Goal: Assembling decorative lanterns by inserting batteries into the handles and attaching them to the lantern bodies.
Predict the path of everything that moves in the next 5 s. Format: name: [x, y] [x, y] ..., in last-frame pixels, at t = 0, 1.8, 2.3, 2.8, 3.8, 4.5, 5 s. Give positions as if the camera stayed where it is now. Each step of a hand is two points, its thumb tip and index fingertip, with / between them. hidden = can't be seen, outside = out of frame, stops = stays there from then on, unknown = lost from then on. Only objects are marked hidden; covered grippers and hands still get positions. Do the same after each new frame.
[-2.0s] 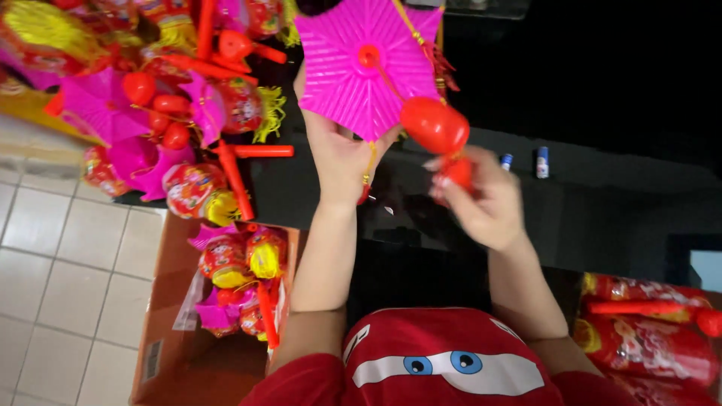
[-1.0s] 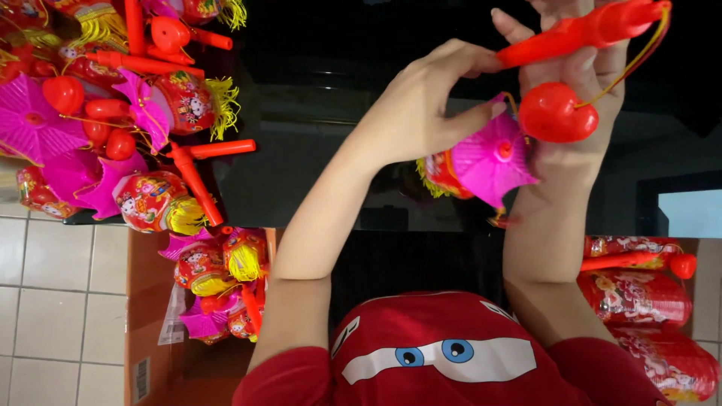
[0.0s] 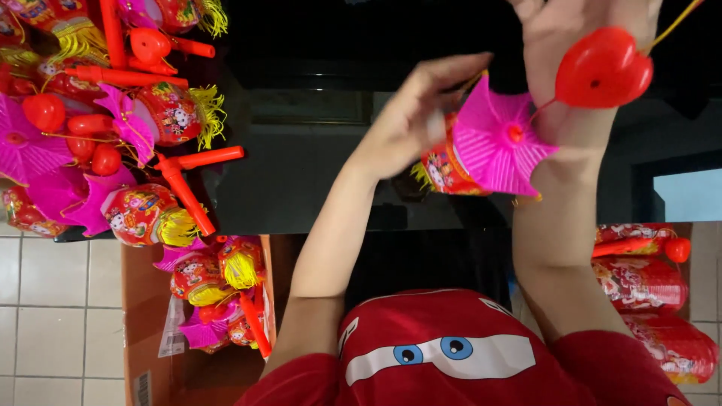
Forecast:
red lantern with pink roof: hidden [461, 62] [468, 64] [459, 147] [500, 141] [494, 150] [479, 146]
left hand: [451, 122]/[471, 62] [408, 129]/[428, 127] [405, 145]/[416, 134] [409, 103]/[450, 75] [420, 162]/[431, 182] [463, 204]/[452, 207] [395, 156]/[394, 129]

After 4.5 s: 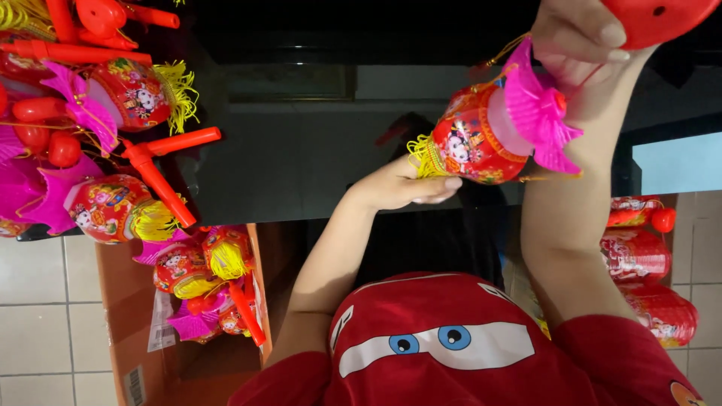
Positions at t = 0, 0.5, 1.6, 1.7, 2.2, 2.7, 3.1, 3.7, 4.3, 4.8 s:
red lantern with pink roof: [491, 130] [474, 125] [418, 97] [434, 98] [495, 86] [491, 94] [505, 85] [504, 109] [481, 172] [404, 105]
red tubular lantern handle: hidden hidden [523, 113] [512, 118] [605, 58] [587, 45] [615, 33] [608, 62] [563, 116] [500, 91]
left hand: [457, 188]/[445, 191] [383, 138]/[381, 108] [434, 151]/[366, 83] [449, 155]/[381, 84] [439, 151]/[434, 116] [444, 148]/[440, 144] [438, 161]/[437, 151] [395, 150]/[399, 130] [427, 143]/[434, 135] [420, 161]/[389, 100]
right hand: [672, 2]/outside outside [493, 156]/[513, 48] [476, 157]/[502, 52] [525, 103]/[536, 10] [533, 69]/outside [567, 38]/outside [564, 62]/[538, 45] [535, 153]/[508, 141] [471, 110]/[469, 58]

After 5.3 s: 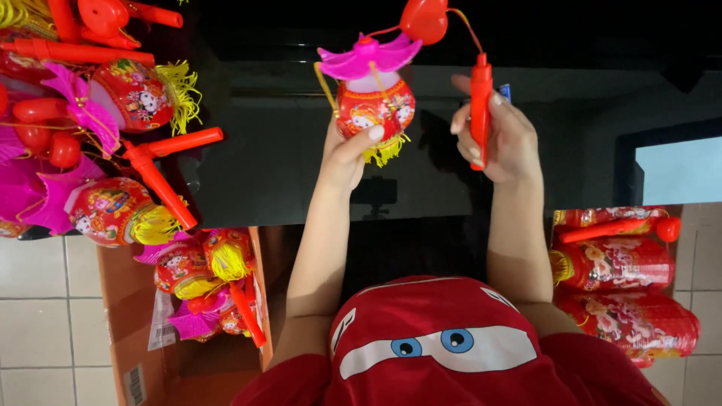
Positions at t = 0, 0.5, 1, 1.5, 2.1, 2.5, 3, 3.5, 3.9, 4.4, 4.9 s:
red lantern with pink roof: [373, 101] [390, 105] [398, 105] [397, 105] [394, 106] [395, 106] [396, 105] [329, 99] stops
red tubular lantern handle: [481, 113] [485, 97] [487, 96] [485, 99] [481, 107] [487, 107] [481, 105] [455, 116] [465, 113] [455, 95] [456, 99]
left hand: [384, 130]/[368, 86] [393, 130]/[380, 94] [399, 132]/[390, 97] [399, 133]/[388, 97] [395, 134]/[387, 99] [397, 135]/[386, 98] [407, 125]/[381, 99] [444, 130]/[401, 89] [476, 71]/[479, 63] [439, 65]/[453, 46] [425, 61]/[437, 51]
right hand: [497, 95]/[468, 74] [503, 91]/[468, 76] [506, 93]/[464, 99] [500, 95]/[465, 104] [493, 103]/[461, 111] [500, 104]/[466, 108] [495, 104]/[466, 90] [464, 122]/[451, 98] [476, 116]/[461, 101] [484, 115]/[466, 119] [468, 130]/[480, 117]

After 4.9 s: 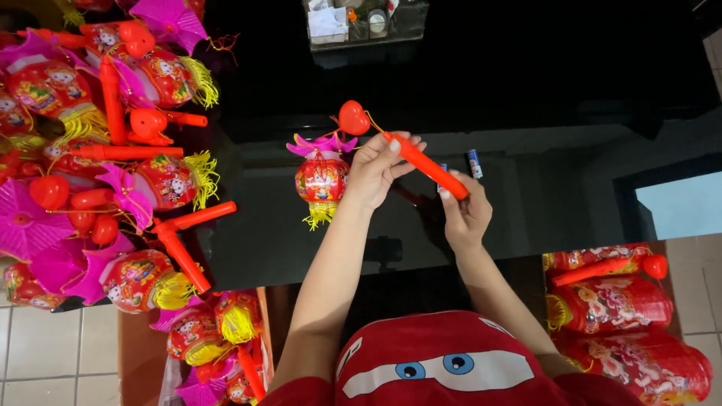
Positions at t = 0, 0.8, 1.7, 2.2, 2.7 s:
red tubular lantern handle: [429, 167] [427, 164] [428, 151] [409, 145] [413, 157]
blue and white AA battery: [442, 176] [442, 176] [437, 174] [435, 174] [441, 152]
left hand: [399, 141]/[408, 132] [403, 144]/[411, 133] [417, 149]/[409, 141] [418, 157]/[388, 146] [426, 169]/[398, 158]
right hand: [443, 190]/[452, 179] [453, 186]/[447, 174] [442, 179]/[450, 163] [440, 179]/[439, 167] [438, 155]/[445, 140]

